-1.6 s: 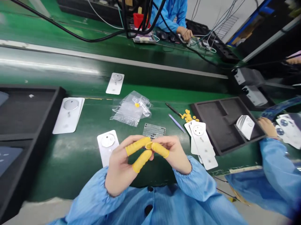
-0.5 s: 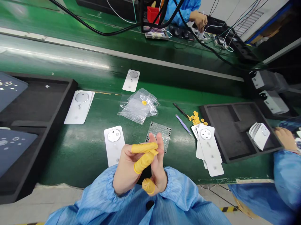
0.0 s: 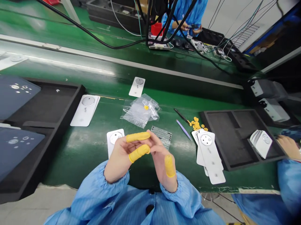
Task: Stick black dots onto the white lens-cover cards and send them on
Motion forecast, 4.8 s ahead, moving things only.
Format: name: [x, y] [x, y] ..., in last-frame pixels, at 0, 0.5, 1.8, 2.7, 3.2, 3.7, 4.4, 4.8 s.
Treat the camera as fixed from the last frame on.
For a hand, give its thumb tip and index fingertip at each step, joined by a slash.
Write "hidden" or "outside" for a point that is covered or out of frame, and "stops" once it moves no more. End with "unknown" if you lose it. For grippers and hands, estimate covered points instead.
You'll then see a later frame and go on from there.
clear sheet of black dots: [162, 137] [162, 137] [162, 137] [162, 137] [154, 141] [151, 141] [150, 145] [162, 141]
left hand: [152, 149]/[151, 142] [150, 143]/[147, 138] [177, 214]/[187, 187] [148, 177]/[152, 164] [154, 149]/[145, 138] [156, 155]/[156, 149] [153, 157]/[157, 155] [148, 156]/[146, 146]
right hand: [164, 159]/[147, 152] [153, 166]/[148, 147] unknown

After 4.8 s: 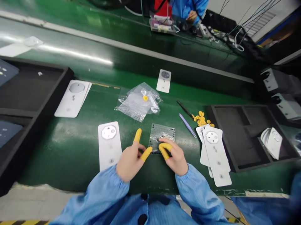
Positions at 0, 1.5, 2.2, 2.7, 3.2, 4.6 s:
white lens-cover card: [164, 81] [155, 157] [143, 163] [139, 161] [139, 160] [142, 158]
left hand: [145, 154]/[144, 142] [163, 182]/[160, 145] [147, 169]/[147, 149] [144, 173]/[143, 151] [144, 163]/[139, 143] unknown

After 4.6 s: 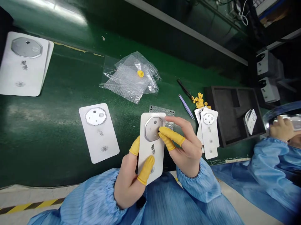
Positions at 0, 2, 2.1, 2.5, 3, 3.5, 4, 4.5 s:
white lens-cover card: [152, 148] [151, 143] [150, 143] [149, 143] [133, 131] [134, 128] stops
right hand: [164, 134]/[161, 131] [161, 143]/[156, 140] [160, 140]/[156, 134] [154, 146]/[148, 132] [203, 141]/[168, 114] [188, 164]/[141, 169] [173, 183]/[144, 174] [144, 216]/[151, 177]

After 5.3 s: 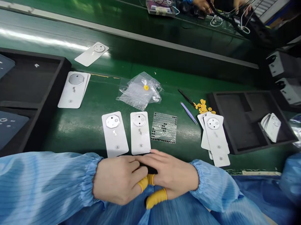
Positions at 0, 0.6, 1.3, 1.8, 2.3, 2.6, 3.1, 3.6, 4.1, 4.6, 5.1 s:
clear sheet of black dots: [164, 128] [164, 128] [167, 126] [164, 125] [166, 127] [170, 124] stops
white lens-cover card: [140, 133] [140, 133] [140, 133] [140, 133] [140, 133] [141, 131] [136, 134] [151, 150] [150, 147] [150, 149] [153, 144]
left hand: [142, 177]/[133, 186] [136, 196]/[123, 210] [166, 138]/[164, 137] [167, 138]/[165, 134] [161, 140]/[165, 137] [150, 134]/[149, 125] [137, 130]/[125, 114] [155, 151]/[150, 133] [151, 150]/[149, 136] [153, 148]/[147, 132] [153, 132]/[152, 130]
right hand: [150, 215]/[147, 182] [153, 215]/[143, 198] [174, 143]/[169, 135] [167, 139]/[164, 134] [165, 137]/[160, 135] [164, 133]/[161, 131] [165, 131]/[162, 130] [154, 140]/[147, 137] [154, 150]/[145, 137] [152, 149]/[144, 134] [154, 135]/[164, 115]

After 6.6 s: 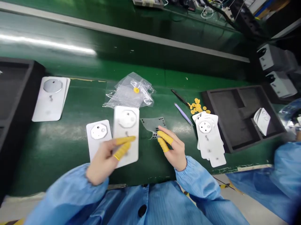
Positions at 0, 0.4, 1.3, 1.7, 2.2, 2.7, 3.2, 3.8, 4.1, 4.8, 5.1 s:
clear sheet of black dots: [154, 128] [153, 135] [153, 132] [147, 133] [147, 133] [147, 133] [147, 133] [149, 130] [154, 132] stops
white lens-cover card: [126, 136] [139, 143] [139, 143] [113, 147] [128, 152] [131, 151] [109, 144] [138, 148] [138, 148] [119, 153] [125, 160]
left hand: [133, 141]/[132, 136] [144, 150]/[145, 145] [140, 152]/[145, 147] [119, 154]/[98, 133] [135, 163]/[122, 137] [136, 164]/[129, 140] [120, 151]/[105, 131] [140, 148]/[144, 142] [140, 149]/[146, 147] [120, 150]/[112, 131] [129, 161]/[125, 140]
right hand: [161, 140]/[157, 132] [153, 148]/[147, 145] [147, 146]/[144, 145] [151, 140]/[149, 140] [139, 158]/[130, 149] [140, 157]/[132, 145] [146, 149]/[145, 135] [151, 147]/[143, 142] [148, 145]/[143, 143] [153, 136]/[150, 135] [134, 146]/[126, 144]

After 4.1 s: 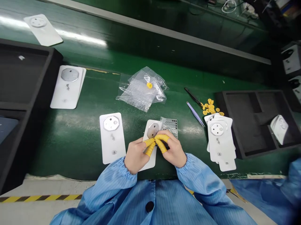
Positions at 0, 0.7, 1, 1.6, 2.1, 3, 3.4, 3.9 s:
white lens-cover card: [150, 144] [132, 146] [142, 154] [147, 157] [149, 158] [185, 162] [225, 146] [224, 145]
left hand: [150, 145]/[156, 143] [132, 143]/[125, 124] [142, 155]/[138, 134] [147, 161]/[144, 138] [148, 161]/[146, 140] [179, 157]/[178, 149] [145, 145]/[146, 133] [149, 145]/[148, 139]
right hand: [159, 141]/[154, 139] [165, 133]/[162, 132] [149, 141]/[143, 138] [151, 153]/[145, 140] [152, 156]/[143, 142] [177, 143]/[186, 127] [227, 131]/[240, 120] [157, 144]/[154, 137]

